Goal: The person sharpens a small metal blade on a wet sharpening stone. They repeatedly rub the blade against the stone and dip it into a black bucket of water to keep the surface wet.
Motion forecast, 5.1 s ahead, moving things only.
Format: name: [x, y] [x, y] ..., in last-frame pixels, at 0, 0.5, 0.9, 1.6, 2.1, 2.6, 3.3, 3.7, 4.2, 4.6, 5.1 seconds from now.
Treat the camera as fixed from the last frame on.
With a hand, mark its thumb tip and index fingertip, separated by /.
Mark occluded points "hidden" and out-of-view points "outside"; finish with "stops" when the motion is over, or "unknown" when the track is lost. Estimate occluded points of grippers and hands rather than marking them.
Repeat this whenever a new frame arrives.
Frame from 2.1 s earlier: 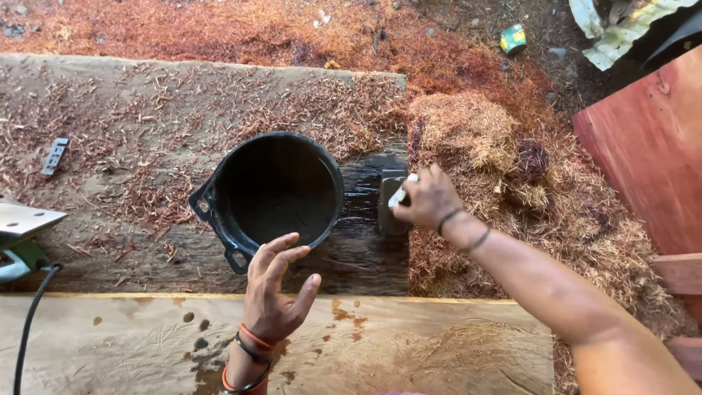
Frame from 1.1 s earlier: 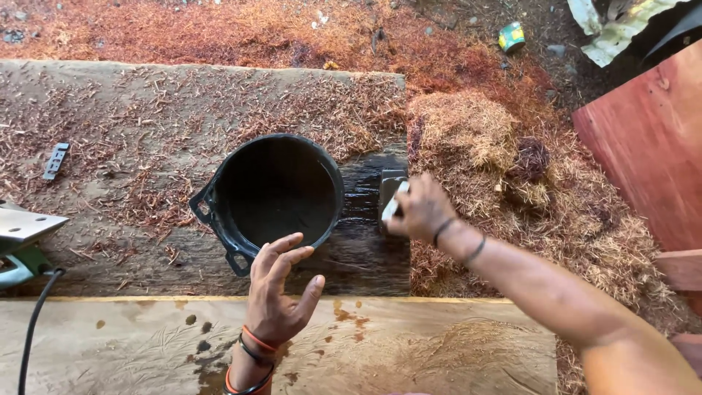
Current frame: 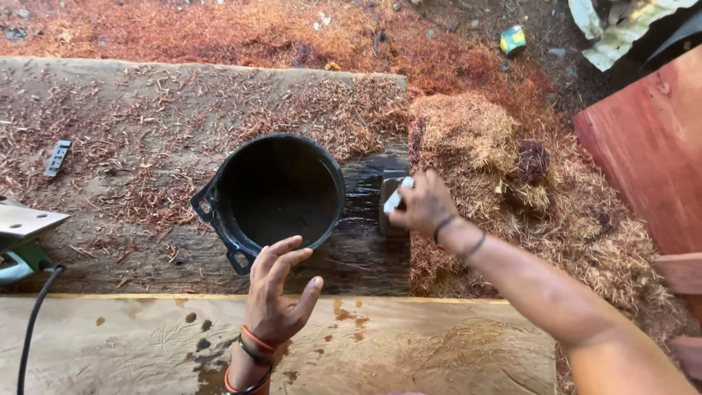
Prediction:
small slotted metal planer blade: [398, 195] [392, 233] [391, 207] [402, 191] [395, 207] [389, 230] [408, 209] [401, 207] [400, 213] [396, 218] [390, 189]
left hand: [318, 282]/[306, 255] [320, 280]/[308, 252] [320, 281]/[310, 254] [319, 283]/[309, 256] [319, 283]/[309, 256] [320, 284]/[310, 257] [319, 291]/[307, 263] [314, 293]/[303, 267] [319, 294]/[307, 266] [316, 298]/[305, 268] [324, 300]/[314, 269]
right hand: [386, 224]/[401, 199] [385, 238]/[398, 216] [380, 233]/[396, 213] [391, 208]/[414, 193] [385, 232]/[401, 218] [387, 236]/[405, 218] [408, 181]/[424, 213] [397, 186]/[415, 210] [406, 222]/[395, 200] [406, 219]/[393, 200] [400, 195]/[389, 179]

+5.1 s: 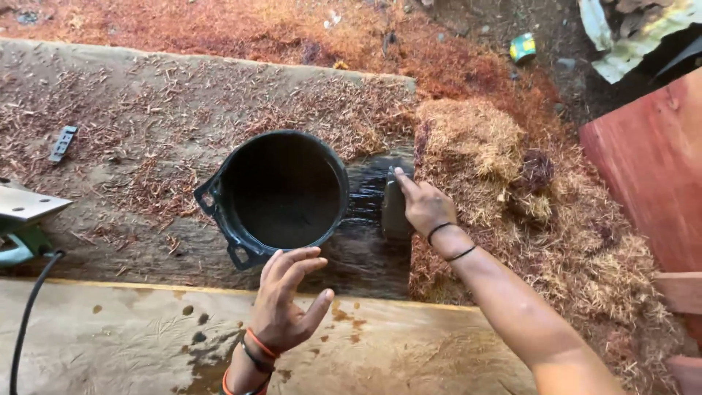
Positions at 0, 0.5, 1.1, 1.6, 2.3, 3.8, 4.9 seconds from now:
small slotted metal planer blade: [398, 184] [404, 217] [402, 208] [406, 188] [396, 189] [411, 219] [406, 198]
left hand: [328, 290]/[321, 259] [325, 288]/[319, 257] [324, 281]/[316, 250] [307, 195]/[299, 190] [351, 224]/[348, 205] [316, 254]/[310, 234] [333, 270]/[326, 242]
right hand: [408, 191]/[398, 175] [417, 210]/[401, 192] [411, 218]/[402, 198] [410, 200]/[402, 181] [411, 201]/[400, 178] [420, 214]/[409, 195] [409, 205]/[401, 187]

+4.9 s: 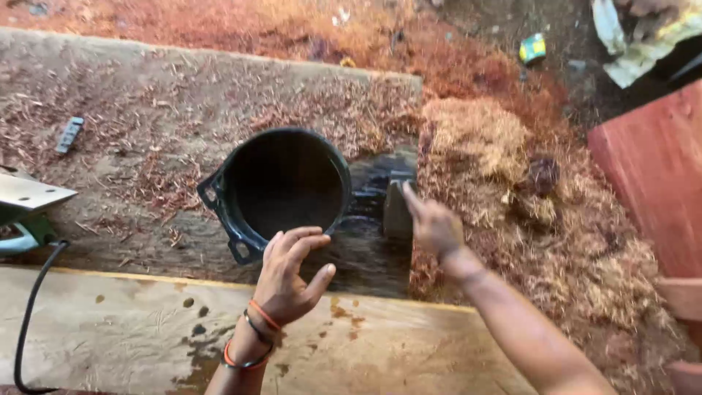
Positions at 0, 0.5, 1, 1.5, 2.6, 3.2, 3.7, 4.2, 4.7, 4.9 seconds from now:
small slotted metal planer blade: [407, 199] [405, 193] [407, 203] [404, 187] [409, 209] [406, 188] [413, 217] [404, 193] [413, 221] [409, 198]
left hand: [331, 270]/[325, 241] [328, 275]/[322, 243] [330, 272]/[323, 243] [333, 280]/[327, 248] [333, 280]/[327, 248] [343, 283]/[337, 252] [336, 285]/[331, 255] [339, 284]/[335, 252] [336, 283]/[330, 252] [342, 285]/[338, 254]
right hand: [409, 205]/[402, 188] [411, 207]/[405, 188] [415, 206]/[405, 185] [411, 193]/[404, 174] [417, 220]/[408, 201] [411, 200]/[405, 181] [418, 218]/[410, 197] [410, 202]/[404, 184] [423, 219]/[412, 201] [413, 208]/[408, 189]

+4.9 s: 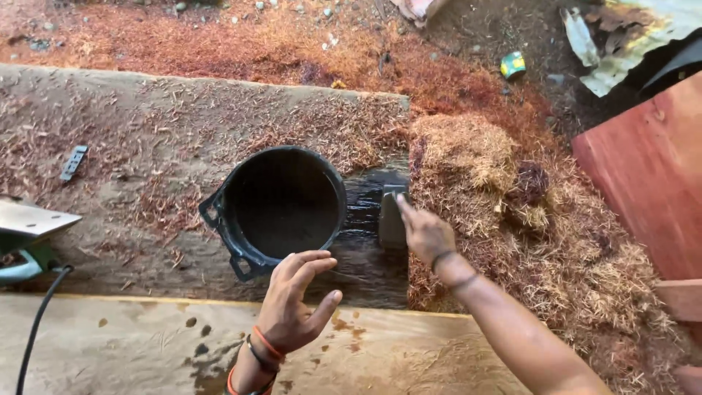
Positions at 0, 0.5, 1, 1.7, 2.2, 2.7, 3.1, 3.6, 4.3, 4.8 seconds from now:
small slotted metal planer blade: [400, 208] [402, 222] [396, 198] [400, 203] [412, 230] [416, 181] [400, 209] [416, 285] [408, 259] [423, 210]
left hand: [336, 295]/[331, 264] [328, 295]/[323, 263] [333, 287]/[326, 256] [337, 286]/[330, 254] [333, 288]/[325, 257] [366, 271]/[357, 244] [409, 230]/[402, 226] [408, 285]/[414, 275] [350, 258]/[350, 246] [337, 262]/[334, 251]
right hand: [405, 217]/[399, 200] [407, 224]/[399, 206] [403, 210]/[397, 192] [408, 214]/[399, 196] [419, 232]/[410, 214] [429, 181]/[423, 168] [418, 234]/[415, 225] [421, 300]/[410, 266] [403, 279]/[413, 249] [416, 223]/[428, 210]

